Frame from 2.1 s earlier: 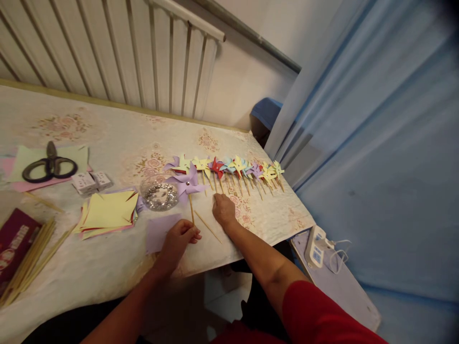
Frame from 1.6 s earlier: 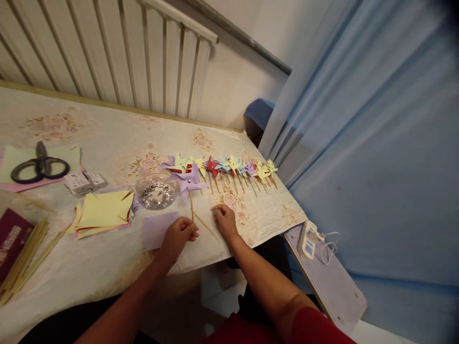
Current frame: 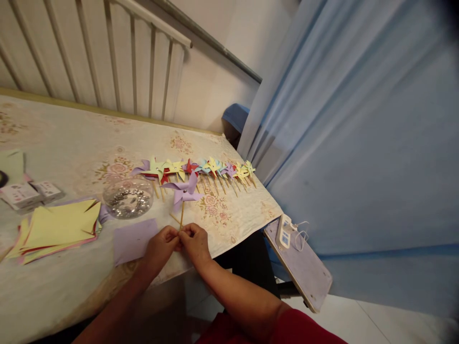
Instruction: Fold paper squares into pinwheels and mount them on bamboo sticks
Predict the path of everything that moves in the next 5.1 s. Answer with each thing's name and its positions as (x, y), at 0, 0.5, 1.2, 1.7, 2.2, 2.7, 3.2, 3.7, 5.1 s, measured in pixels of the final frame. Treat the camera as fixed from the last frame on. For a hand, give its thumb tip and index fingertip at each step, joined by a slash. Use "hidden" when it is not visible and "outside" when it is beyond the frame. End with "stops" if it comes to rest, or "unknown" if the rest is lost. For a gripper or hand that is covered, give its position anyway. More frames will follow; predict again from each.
purple paper pinwheel on a bamboo stick: (184, 193) (198, 188) (213, 195) (212, 195) (215, 194) (243, 177) (260, 175) (252, 172) (250, 170)
left hand: (186, 235)/(179, 238) (184, 237)/(180, 241) (177, 240)/(177, 241) stops
right hand: (181, 234)/(180, 234) (197, 225)/(196, 227) (219, 226)/(216, 228) (217, 227)/(215, 228) (220, 224)/(219, 225) (246, 201)/(244, 203) (258, 195)/(254, 196) (255, 191)/(252, 191) (254, 189)/(252, 190)

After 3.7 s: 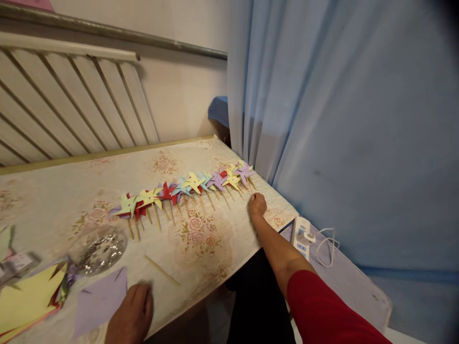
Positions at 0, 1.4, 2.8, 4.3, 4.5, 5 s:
left hand: (150, 291)/(152, 289) (150, 293)/(151, 289) (149, 296)/(154, 293) (121, 307)/(120, 285) (121, 314)/(118, 291) (109, 326)/(118, 307)
right hand: (255, 196)/(252, 196) (254, 193)/(252, 193) (238, 232)/(236, 232) (197, 258)/(197, 256) stops

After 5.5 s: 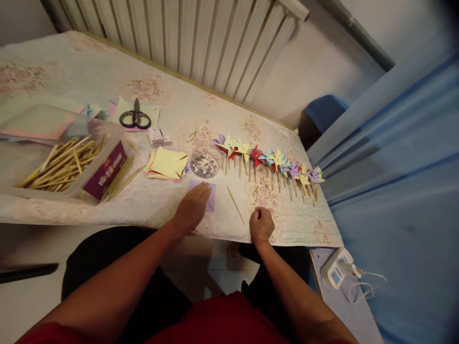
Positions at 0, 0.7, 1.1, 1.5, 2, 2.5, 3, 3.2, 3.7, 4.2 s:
left hand: (204, 197)/(210, 190) (213, 200)/(213, 186) (213, 200)/(215, 187) (214, 200)/(215, 187) (213, 202)/(214, 188) (207, 203)/(207, 190) (191, 198)/(189, 193) (192, 198)/(189, 193) (194, 194)/(191, 183) (198, 193)/(198, 189)

